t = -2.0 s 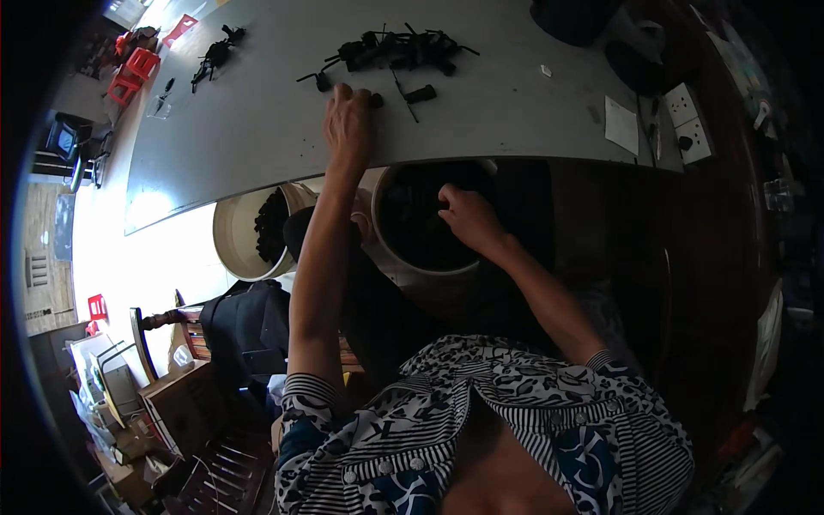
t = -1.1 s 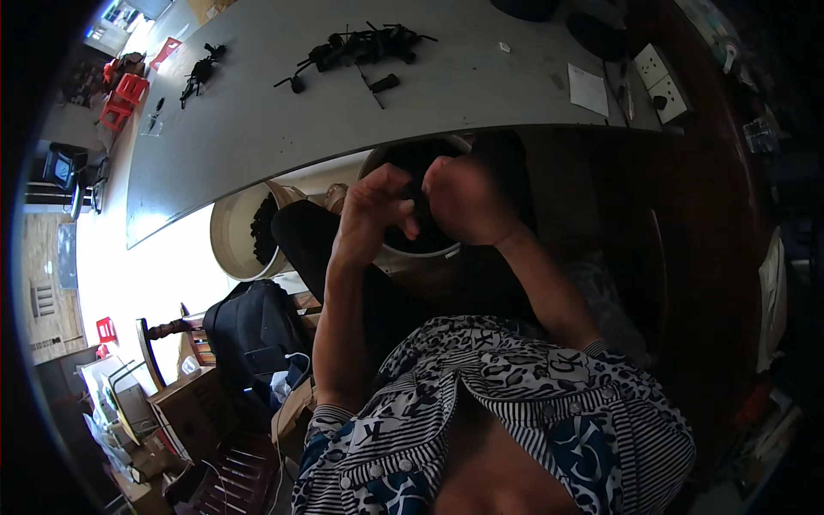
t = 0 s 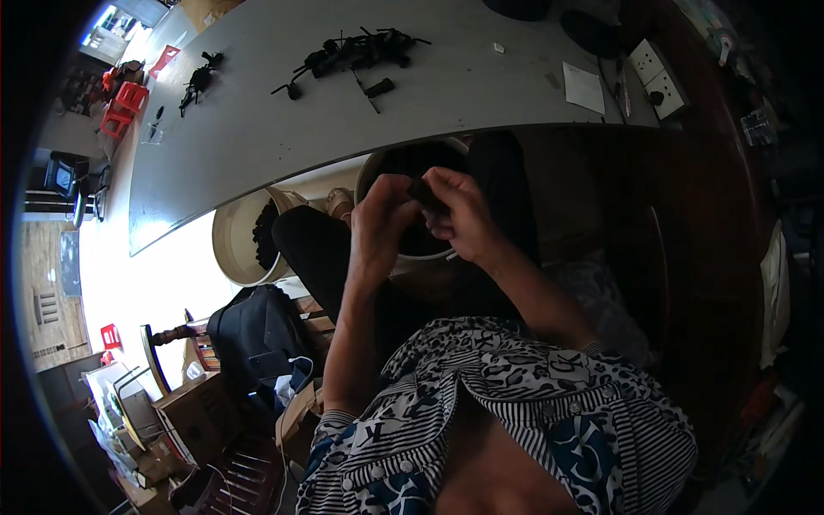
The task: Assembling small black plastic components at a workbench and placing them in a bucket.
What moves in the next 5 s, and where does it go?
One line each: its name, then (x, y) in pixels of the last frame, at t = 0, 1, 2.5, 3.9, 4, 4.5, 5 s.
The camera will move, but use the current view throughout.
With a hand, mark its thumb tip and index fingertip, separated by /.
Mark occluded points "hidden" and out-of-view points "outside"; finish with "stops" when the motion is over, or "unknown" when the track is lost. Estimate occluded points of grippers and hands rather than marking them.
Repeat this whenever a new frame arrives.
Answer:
black plastic part with thin stems: (424, 194) (410, 210) hidden hidden hidden hidden hidden
black plastic part with thin stems: (380, 88) (380, 88) (380, 88) hidden hidden (425, 112) (428, 168)
left hand: (409, 211)/(405, 188) (403, 214)/(407, 220) (428, 201)/(412, 175) (390, 183)/(392, 171) (390, 183)/(394, 172) (405, 176)/(408, 163) (425, 186)/(416, 162)
right hand: (429, 175)/(426, 192) (415, 211)/(414, 202) (434, 196)/(439, 168) (364, 80)/(365, 62) (366, 84)/(366, 67) (419, 110)/(418, 90) (426, 173)/(429, 171)

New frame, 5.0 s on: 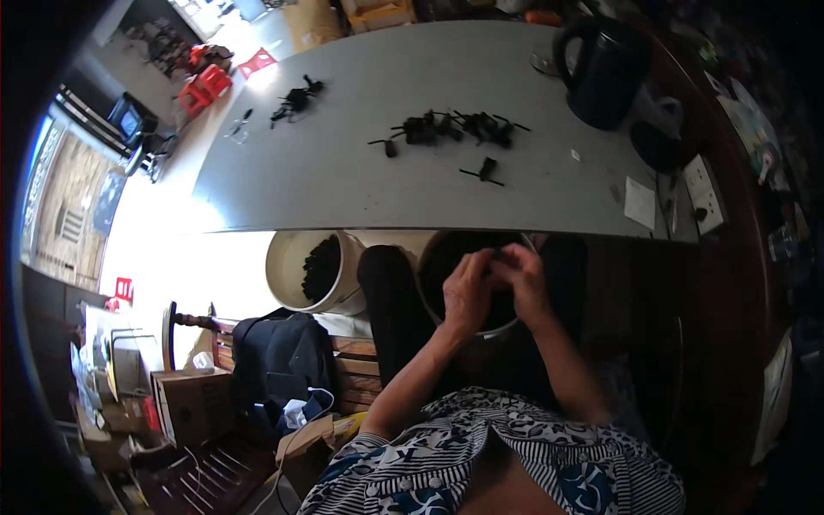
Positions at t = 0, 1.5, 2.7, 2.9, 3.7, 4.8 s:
black plastic part with thin stems: (497, 257) (492, 292) (488, 288) (481, 291) hidden hidden
black plastic part with thin stems: (488, 167) (488, 167) (488, 167) (488, 167) (472, 230) (485, 292)
left hand: (491, 272)/(488, 250) (492, 306)/(487, 296) (479, 286)/(475, 295) (474, 284)/(470, 291) (461, 262)/(463, 247) (479, 298)/(480, 298)
right hand: (494, 261)/(497, 260) (496, 279)/(497, 292) (479, 301)/(489, 299) (478, 301)/(488, 297) (469, 232)/(475, 229) (490, 278)/(489, 293)

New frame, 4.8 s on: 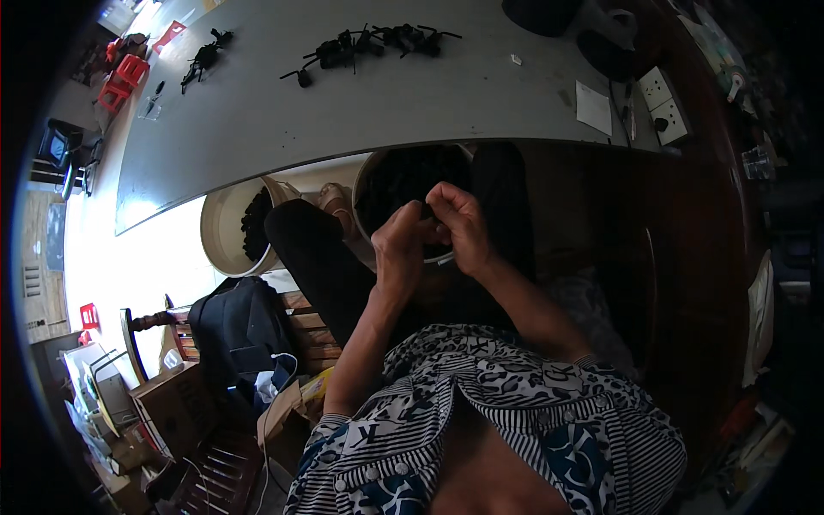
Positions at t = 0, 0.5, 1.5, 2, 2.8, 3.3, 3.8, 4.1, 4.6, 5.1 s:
black plastic part with thin stems: hidden hidden hidden hidden (437, 61) (452, 158) (425, 196) (420, 193) (419, 197) (417, 185)
left hand: (422, 221)/(423, 220) (427, 227)/(421, 214) (418, 218)/(419, 231) (415, 200)/(415, 204) (412, 186)/(408, 170) (413, 193)/(417, 175) (423, 206)/(428, 193) (416, 205)/(421, 193) (417, 204)/(414, 196) (424, 204)/(415, 192)
right hand: (432, 195)/(433, 213) (439, 182)/(434, 205) (422, 238)/(427, 230) (417, 181)/(424, 174) (427, 80)/(436, 71) (439, 167)/(448, 165) (434, 198)/(442, 189) (426, 196)/(438, 193) (427, 176)/(434, 191) (429, 170)/(426, 193)

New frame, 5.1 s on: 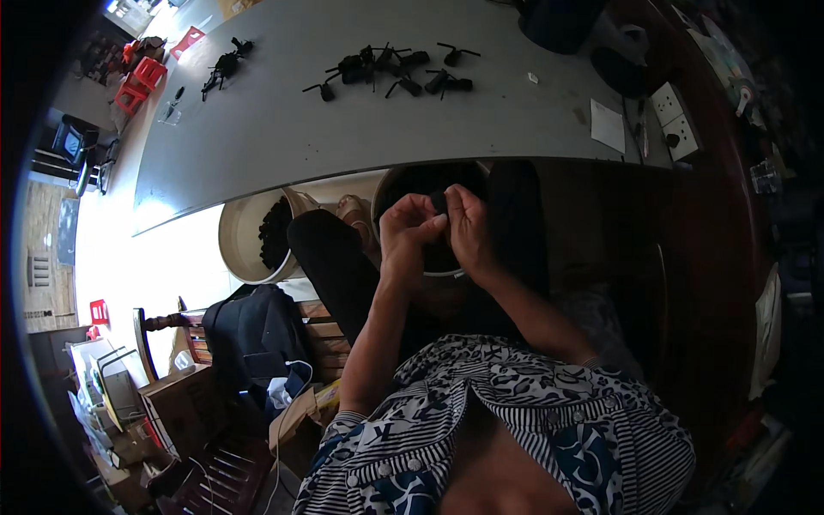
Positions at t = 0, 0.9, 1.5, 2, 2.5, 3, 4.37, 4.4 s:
black plastic part with thin stems: (439, 202) (446, 218) hidden hidden hidden hidden hidden hidden
black plastic part with thin stems: (436, 84) (436, 84) (436, 84) (454, 153) (418, 189) (458, 208) (461, 218) (461, 217)
black plastic part with thin stems: (461, 85) (461, 85) (470, 122) (477, 157) (489, 190) (501, 229) (477, 244) (477, 243)
left hand: (446, 220)/(437, 209) (440, 213)/(440, 223) (429, 211)/(428, 203) (423, 184)/(428, 181) (410, 183)/(413, 180) (447, 216)/(447, 200) (454, 231)/(449, 209) (457, 234)/(452, 212)
right hand: (451, 188)/(448, 209) (442, 228)/(451, 220) (462, 86)/(447, 72) (465, 163)/(461, 145) (477, 207)/(463, 190) (477, 196)/(474, 202) (464, 203)/(463, 215) (463, 203)/(463, 215)

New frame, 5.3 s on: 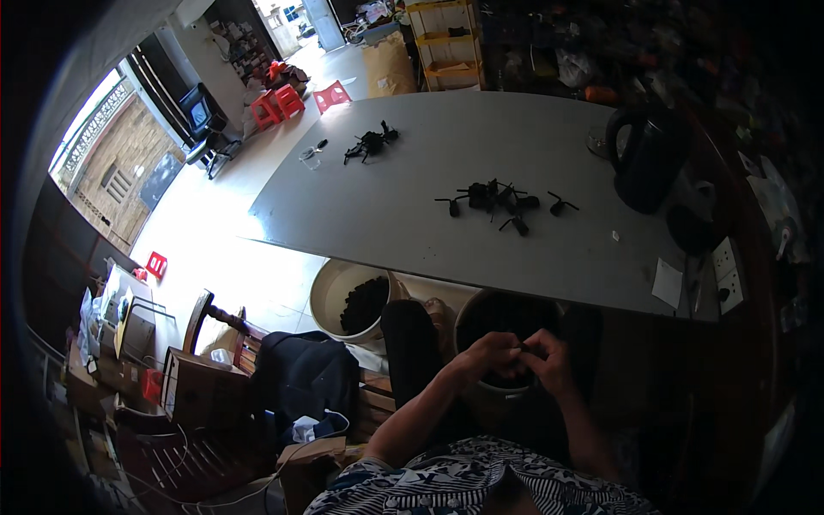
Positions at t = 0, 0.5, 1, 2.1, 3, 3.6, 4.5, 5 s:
left hand: (520, 350)/(520, 355) (515, 333)/(510, 343) (513, 330)/(511, 327) (514, 337)/(517, 333) (517, 346)/(516, 336) (520, 345)/(522, 329) (513, 331)/(510, 341) (510, 336)/(504, 347)
right hand: (519, 354)/(524, 349) (515, 351)/(526, 348) (546, 322)/(539, 325) (539, 323)/(540, 328) (523, 327)/(527, 342) (540, 309)/(531, 327) (508, 346)/(515, 338) (508, 351)/(520, 346)

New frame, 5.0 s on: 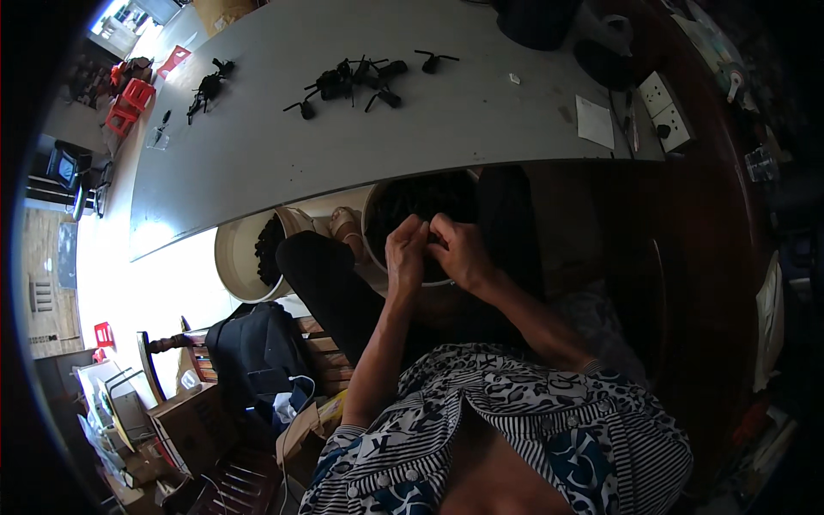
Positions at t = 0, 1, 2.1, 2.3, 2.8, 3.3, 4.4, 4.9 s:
black plastic part with thin stems: (389, 98) (402, 101) (394, 140) (400, 171) (422, 196) (445, 223) (427, 222) (424, 238)
black plastic part with thin stems: (393, 70) hidden (461, 104) (423, 150) hidden hidden hidden hidden
left hand: (423, 226)/(421, 241) (412, 226)/(413, 219) (384, 144)/(387, 146) (393, 172)/(396, 166) (430, 217)/(426, 218) (449, 226)/(434, 222) (430, 230)/(424, 225) (428, 235)/(428, 238)
right hand: (427, 245)/(438, 236) (402, 101)/(413, 85) (435, 103)/(438, 112) (411, 161)/(423, 161) (442, 216)/(445, 203) (450, 195)/(449, 204) (439, 227)/(434, 221) (428, 246)/(430, 233)

